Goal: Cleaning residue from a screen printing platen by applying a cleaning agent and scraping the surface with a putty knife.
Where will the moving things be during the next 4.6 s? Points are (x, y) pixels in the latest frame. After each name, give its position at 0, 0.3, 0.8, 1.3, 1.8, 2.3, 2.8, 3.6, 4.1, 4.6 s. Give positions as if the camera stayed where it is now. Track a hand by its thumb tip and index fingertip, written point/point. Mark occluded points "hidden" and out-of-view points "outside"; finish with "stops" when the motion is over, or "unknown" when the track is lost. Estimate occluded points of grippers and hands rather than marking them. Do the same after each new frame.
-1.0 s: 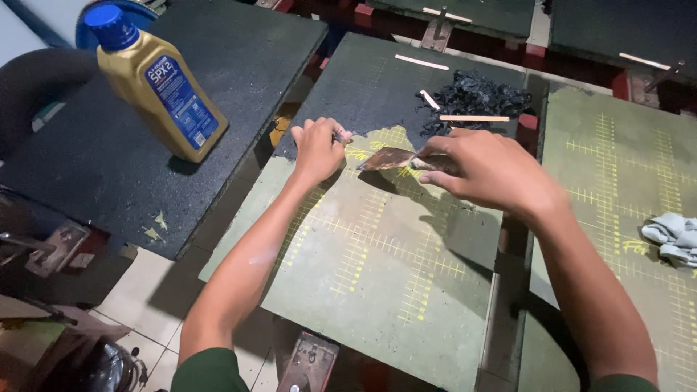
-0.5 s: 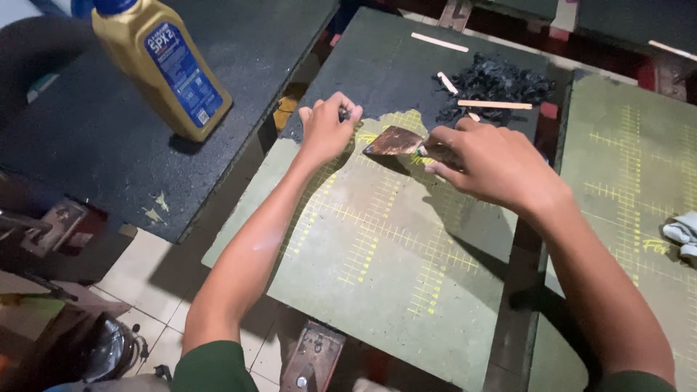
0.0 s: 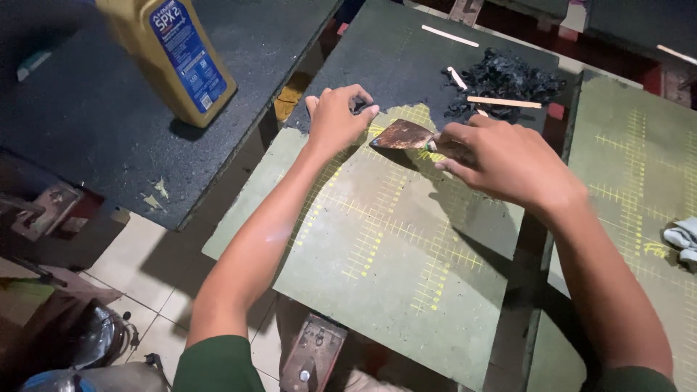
putty knife with rusty blade: (428, 143) (429, 143) (428, 142) (422, 138) (416, 141) (429, 152) (397, 142) (571, 87) (633, 66) (632, 65)
small scrap of black residue: (357, 105) (357, 106) (350, 105) (348, 116) (362, 117) (358, 120) (283, 71) (338, 69) hidden hidden
left hand: (379, 108)/(371, 109) (371, 113)/(366, 113) (366, 101)/(366, 111) (342, 72)/(348, 93) (355, 118)/(348, 117) (359, 111)/(348, 110) (301, 49)/(302, 59) (337, 55)/(338, 72) (423, 120)/(428, 129) (519, 57)/(518, 59)
right hand: (441, 166)/(444, 144) (447, 166)/(444, 149) (445, 163)/(441, 144) (434, 164)/(435, 146) (434, 167)/(432, 152) (452, 178)/(448, 167) (421, 152)/(412, 145) (591, 116)/(587, 73) (637, 84)/(658, 59) (646, 72)/(691, 23)

